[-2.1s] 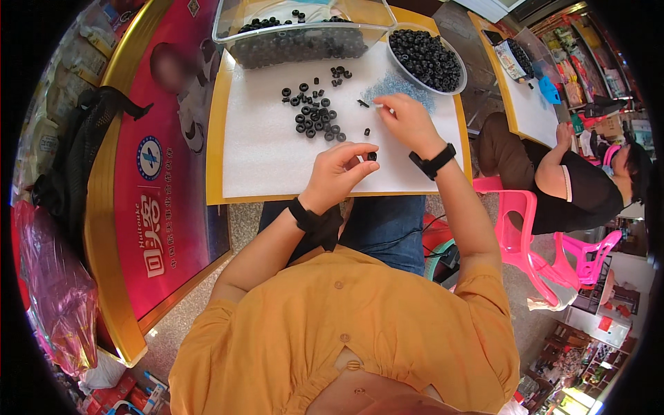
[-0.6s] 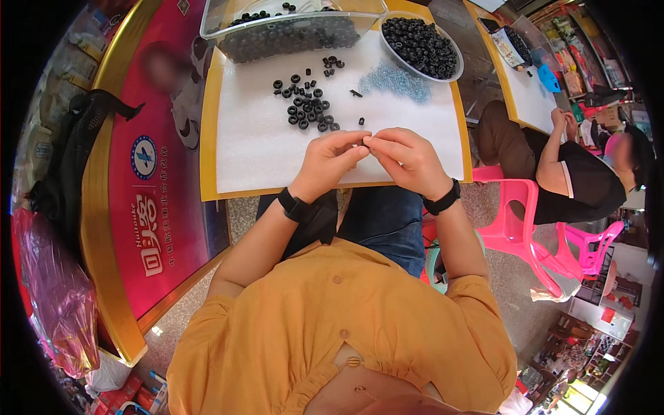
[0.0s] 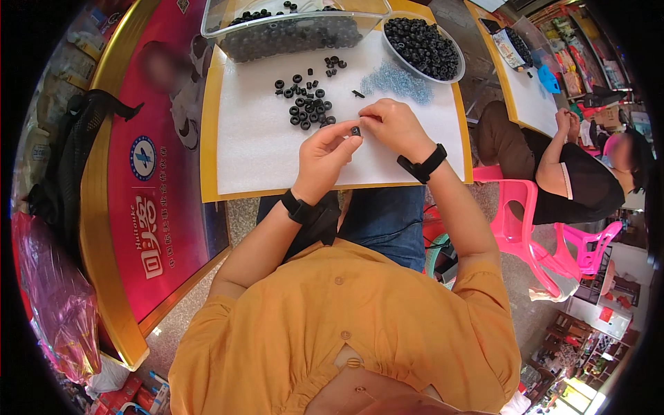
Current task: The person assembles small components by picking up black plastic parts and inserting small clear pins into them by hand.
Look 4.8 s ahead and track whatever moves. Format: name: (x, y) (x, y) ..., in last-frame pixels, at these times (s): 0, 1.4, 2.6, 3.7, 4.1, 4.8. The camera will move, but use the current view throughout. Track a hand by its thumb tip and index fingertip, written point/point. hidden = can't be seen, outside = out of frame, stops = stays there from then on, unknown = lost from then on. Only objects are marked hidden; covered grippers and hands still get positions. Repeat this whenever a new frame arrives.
black plastic ring: (356, 132) (368, 145) (373, 152) hidden hidden hidden
black plastic ring: (297, 79) (297, 79) (297, 79) (297, 79) (318, 98) (358, 138)
left hand: (357, 141)/(358, 124) (369, 154)/(369, 137) (372, 161)/(375, 144) (371, 154)/(376, 141) (372, 153)/(376, 142) (364, 146)/(360, 128)
right hand: (364, 121)/(364, 114) (379, 148)/(372, 138) (379, 145)/(372, 154) (338, 73)/(335, 69) (303, 75)/(303, 72) (369, 126)/(362, 142)

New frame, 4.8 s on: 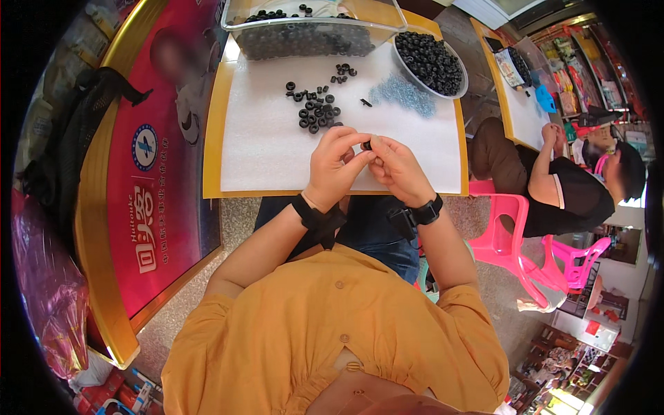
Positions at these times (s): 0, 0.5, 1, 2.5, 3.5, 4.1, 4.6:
small black plastic plug: hidden hidden hidden hidden (395, 132) (387, 145) (388, 145)
right hand: (377, 135)/(368, 149) (362, 96)/(364, 96) (375, 93)/(373, 94) (365, 107)/(361, 102) (402, 126)/(389, 124) (405, 146)/(402, 135) (389, 151)/(390, 146)

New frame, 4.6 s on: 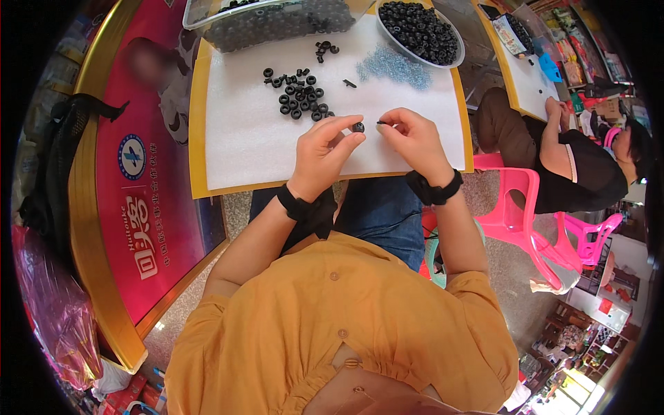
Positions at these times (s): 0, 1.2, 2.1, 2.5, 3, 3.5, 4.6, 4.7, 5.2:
black plastic ring: (358, 128) (367, 139) (370, 153) (373, 153) (369, 149) (365, 144) (443, 98) (448, 103) (454, 125)
small black plastic plug: (381, 122) (373, 138) hidden hidden hidden hidden hidden hidden hidden
left hand: (361, 138)/(360, 120) (368, 150)/(370, 130) (370, 164)/(378, 145) (372, 163)/(381, 146) (370, 158)/(376, 142) (369, 154)/(374, 137) (368, 152)/(370, 123) stops
right hand: (382, 129)/(383, 123) (381, 143)/(375, 134) (377, 153)/(373, 154) (381, 145)/(368, 148) (377, 143)/(364, 149) (376, 138)/(361, 142) (446, 91)/(430, 101) (456, 97)/(436, 104) (471, 128)/(447, 129)

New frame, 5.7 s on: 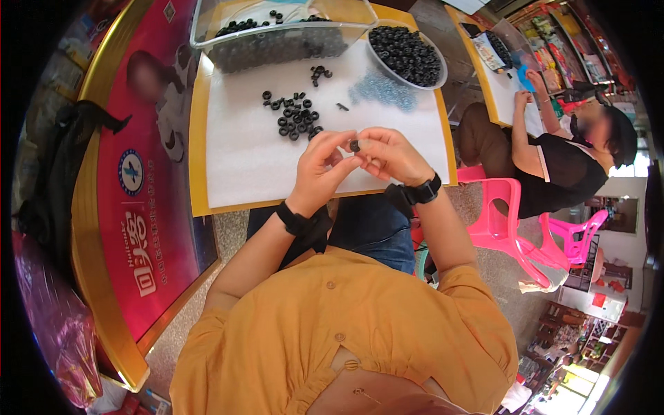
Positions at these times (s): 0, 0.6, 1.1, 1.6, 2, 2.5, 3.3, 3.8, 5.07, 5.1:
black plastic ring: (355, 146) (355, 155) (358, 159) (359, 158) (390, 146) (414, 72) hidden hidden hidden hidden
black plastic ring: (267, 95) (267, 95) (267, 95) (267, 95) (267, 95) (267, 95) (267, 95) hidden (349, 147) (349, 148)
left hand: (356, 159)/(355, 137) (357, 165)/(356, 145) (357, 168)/(359, 149) (357, 166)/(354, 151) (357, 166)/(350, 145) (355, 166)/(351, 150) (357, 159)/(358, 149) (324, 138)/(327, 124) (353, 157)/(354, 141) (353, 157)/(354, 141)
right hand: (366, 137)/(358, 148) (365, 155)/(362, 153) (362, 151)/(351, 169) (366, 153)/(358, 165) (398, 139)/(383, 153) (410, 76)/(407, 73) (293, 89)/(282, 82) (317, 100)/(317, 90) (378, 119)/(363, 104) (377, 118)/(363, 102)

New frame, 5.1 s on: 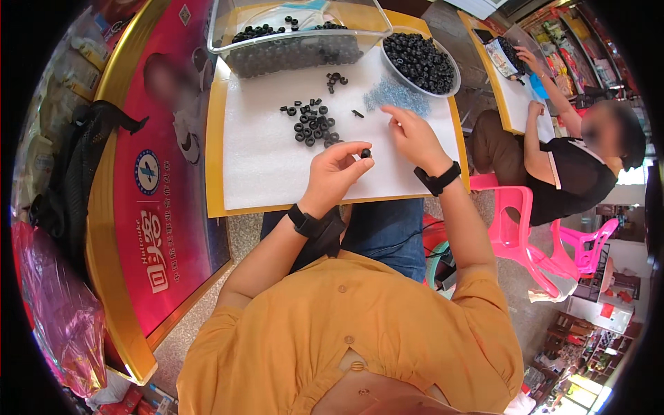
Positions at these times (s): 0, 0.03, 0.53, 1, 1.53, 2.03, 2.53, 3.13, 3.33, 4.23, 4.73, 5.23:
black plastic ring: (365, 154) (365, 154) (365, 155) (367, 157) (368, 159) (371, 161) (371, 166) (369, 156) (370, 155) (370, 157) (375, 164) (376, 170)
left hand: (369, 163)/(370, 148) (369, 163)/(370, 148) (369, 166)/(368, 151) (371, 167)/(370, 152) (372, 169)/(370, 155) (375, 171)/(371, 160) (378, 173)/(371, 162) (373, 163)/(371, 149) (371, 163)/(369, 151) (373, 165)/(371, 151) (376, 174)/(375, 157) (377, 177)/(379, 161)
right hand: (394, 126)/(380, 111) (393, 126)/(379, 110) (399, 135)/(387, 123) (396, 141)/(386, 133) (376, 108)/(376, 106) (384, 157)/(383, 154) (377, 165)/(379, 163) (375, 145)/(376, 145) (350, 110)/(351, 108) (365, 124)/(363, 118) (387, 168)/(383, 159) (385, 173)/(383, 168)

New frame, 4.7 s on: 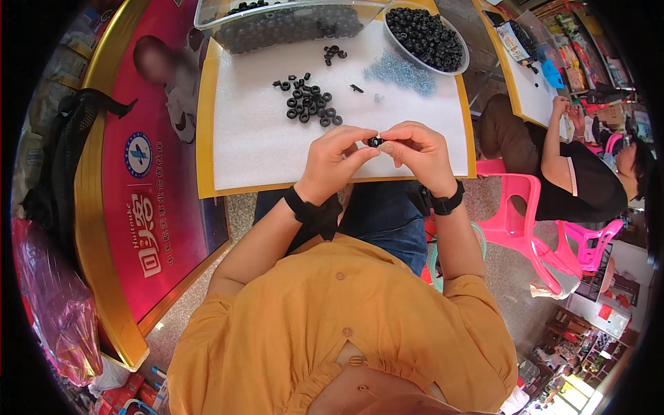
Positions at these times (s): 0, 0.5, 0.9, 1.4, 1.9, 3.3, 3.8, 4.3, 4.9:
black plastic ring: (372, 142) (374, 148) (376, 149) (379, 154) (375, 154) hidden hidden hidden hidden
left hand: (375, 152)/(374, 134) (376, 156)/(378, 139) (375, 157)/(379, 140) (377, 162)/(383, 145) (374, 163)/(378, 147) (373, 154)/(375, 132) (376, 150)/(378, 135) (377, 151)/(381, 142) (383, 164)/(380, 161)
right hand: (387, 147)/(382, 137) (384, 152)/(382, 146) (389, 152)/(383, 145) (390, 153)/(381, 144) (380, 150)/(373, 152) (425, 84)/(421, 81) (444, 40)/(446, 31) (317, 76)/(309, 71) (367, 119)/(367, 112)

